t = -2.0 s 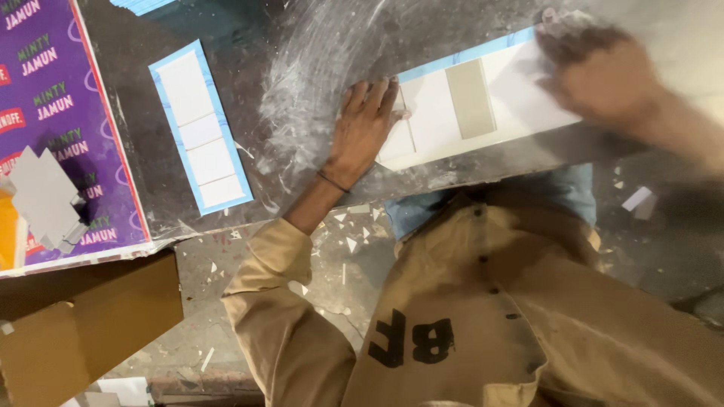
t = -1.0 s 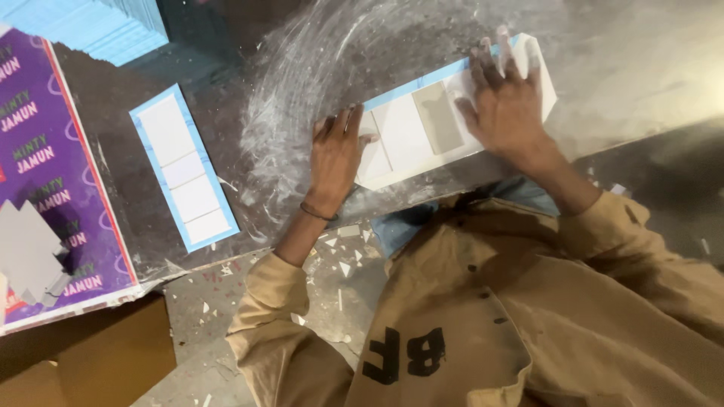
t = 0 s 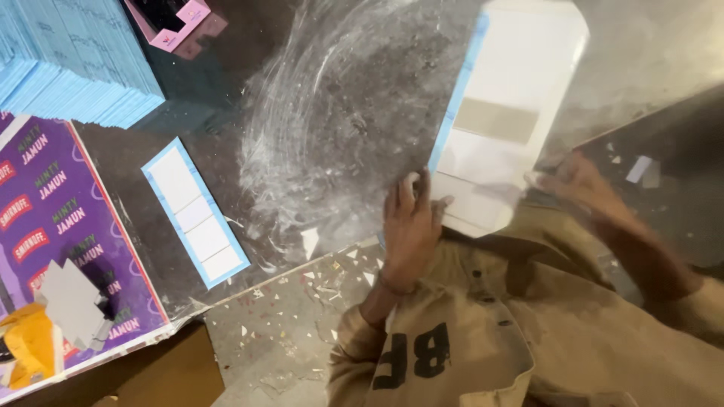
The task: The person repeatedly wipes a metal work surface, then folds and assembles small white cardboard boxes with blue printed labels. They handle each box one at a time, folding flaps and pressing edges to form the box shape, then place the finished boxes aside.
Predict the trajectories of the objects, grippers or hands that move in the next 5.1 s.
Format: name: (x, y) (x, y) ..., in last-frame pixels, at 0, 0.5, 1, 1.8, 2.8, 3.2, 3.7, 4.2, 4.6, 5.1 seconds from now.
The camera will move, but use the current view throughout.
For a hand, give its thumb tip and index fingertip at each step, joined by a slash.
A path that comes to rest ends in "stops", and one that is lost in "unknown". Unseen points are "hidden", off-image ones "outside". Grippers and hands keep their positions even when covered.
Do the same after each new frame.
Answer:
blue and white cardboard box cover: (506, 119) (425, 102) (402, 97) (405, 110) (415, 117) (408, 119) (411, 115) (409, 109) (411, 111) (429, 112)
left hand: (450, 198)/(424, 166) (433, 179)/(415, 129) (364, 117)/(348, 83) (363, 129)/(340, 101) (377, 133)/(366, 96) (358, 155)/(342, 126) (348, 157)/(326, 137) (347, 161)/(322, 133) (352, 162)/(326, 136) (380, 176)/(342, 140)
right hand: (532, 179)/(542, 172) (469, 86)/(460, 55) (439, 67)/(428, 34) (421, 85)/(408, 51) (437, 83)/(418, 70) (434, 103)/(426, 72) (427, 94)/(428, 53) (413, 98)/(416, 54) (440, 69)/(466, 4) (503, 168)/(484, 176)

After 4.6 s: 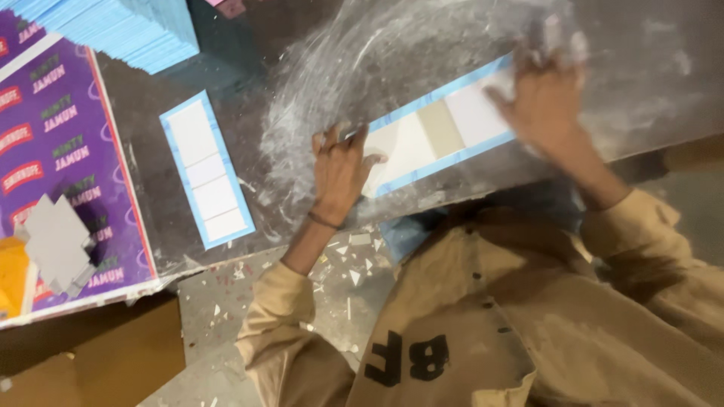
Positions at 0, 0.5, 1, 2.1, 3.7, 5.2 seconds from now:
blue and white cardboard box cover: (455, 122) (473, 127) (504, 129) (452, 122) (463, 126) (460, 128)
left hand: (383, 159)/(364, 128) (408, 179)/(379, 135) (454, 190)/(422, 141) (405, 60)/(400, 40) (406, 65)/(419, 38) (421, 90)/(405, 52)
right hand: (493, 88)/(534, 30) (532, 198)/(510, 202) (499, 211)/(493, 203) (452, 39)/(452, 17) (493, 63)/(476, 37) (576, 174)/(561, 178)

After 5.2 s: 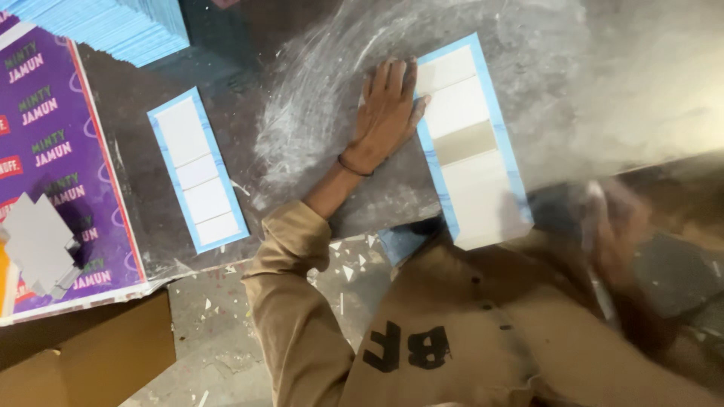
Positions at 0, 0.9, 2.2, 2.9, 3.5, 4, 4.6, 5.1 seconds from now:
blue and white cardboard box cover: (466, 141) (480, 116) (455, 140) (452, 143) (453, 147) (451, 143) (455, 145) (346, 94)
left hand: (427, 102)/(413, 63) (443, 193)/(440, 188) (417, 91)/(408, 64) (406, 94)/(405, 67) (407, 101)/(419, 60) (416, 91)/(401, 62) (447, 121)/(403, 71) (366, 178)/(359, 171)
right hand: (579, 191)/(563, 193) (533, 37)/(532, 24) (462, 68)/(448, 54) (453, 90)/(457, 54) (462, 87)/(472, 36) (453, 112)/(464, 61) (496, 227)/(494, 229) (420, 207)/(399, 171)

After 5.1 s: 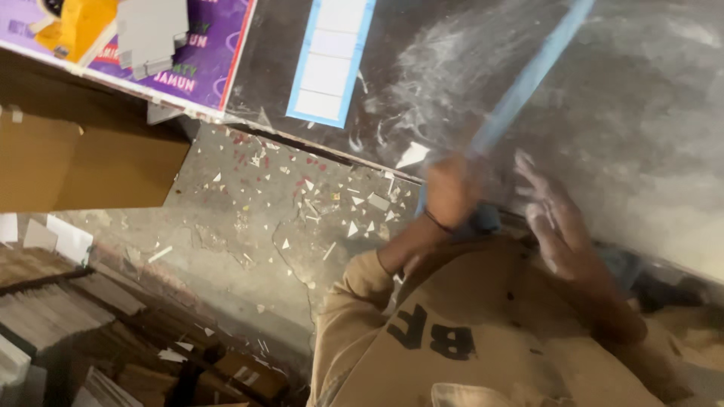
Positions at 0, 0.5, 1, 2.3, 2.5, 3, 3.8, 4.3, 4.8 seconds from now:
blue and white cardboard box cover: (532, 75) (329, 54) (331, 48) (344, 41) (341, 52) (340, 51) (354, 66) (344, 80) (344, 80)
left hand: (488, 160)/(484, 150) (301, 101)/(286, 94) (349, 85)/(279, 50) (359, 84)/(300, 40) (360, 87)/(302, 39) (359, 88)/(306, 38) (392, 99)/(343, 54) (516, 165)/(502, 107) (514, 169)/(503, 117)
right hand: (532, 212)/(528, 171) (514, 226)/(513, 189) (514, 224)/(511, 189) (510, 220)/(515, 184) (512, 220)/(516, 184) (511, 218)/(516, 183) (591, 218)/(600, 183) (643, 205)/(680, 179) (637, 207)/(677, 172)

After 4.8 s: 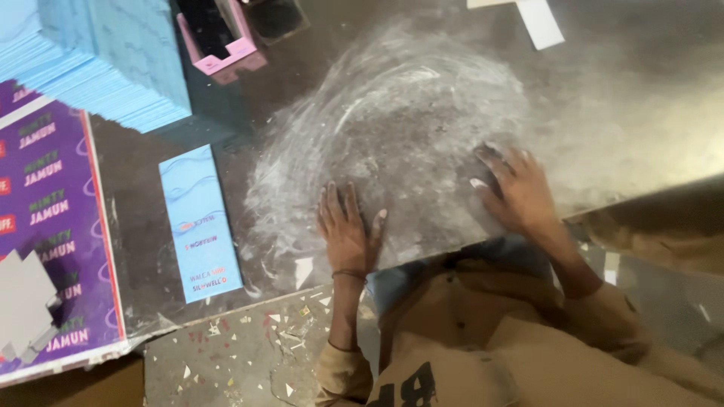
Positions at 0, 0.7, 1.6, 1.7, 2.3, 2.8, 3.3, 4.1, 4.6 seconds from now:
left hand: (383, 211)/(347, 182) (385, 215)/(350, 185) (388, 212)/(357, 182) (389, 213)/(359, 183) (401, 226)/(365, 198) (398, 223)/(367, 200) (396, 227)/(366, 204) stops
right hand: (478, 187)/(479, 150) (480, 190)/(484, 154) (481, 191)/(487, 159) (484, 193)/(488, 159) (498, 195)/(499, 163) (508, 203)/(511, 166) (500, 194)/(509, 160) (495, 192)/(499, 156) (497, 199)/(502, 163)

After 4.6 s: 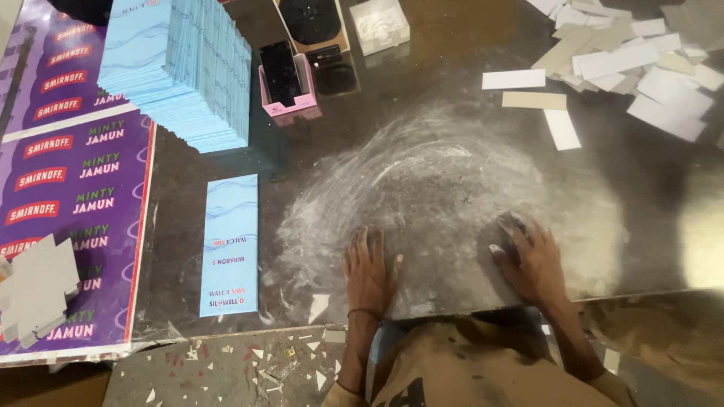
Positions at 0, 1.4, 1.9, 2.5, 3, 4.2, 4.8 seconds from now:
right hand: (495, 252)/(503, 221) (548, 239)/(549, 221) (556, 228)/(558, 209) (560, 222)/(563, 204) (572, 222)/(575, 206) (500, 242)/(505, 230) (498, 254)/(504, 239)

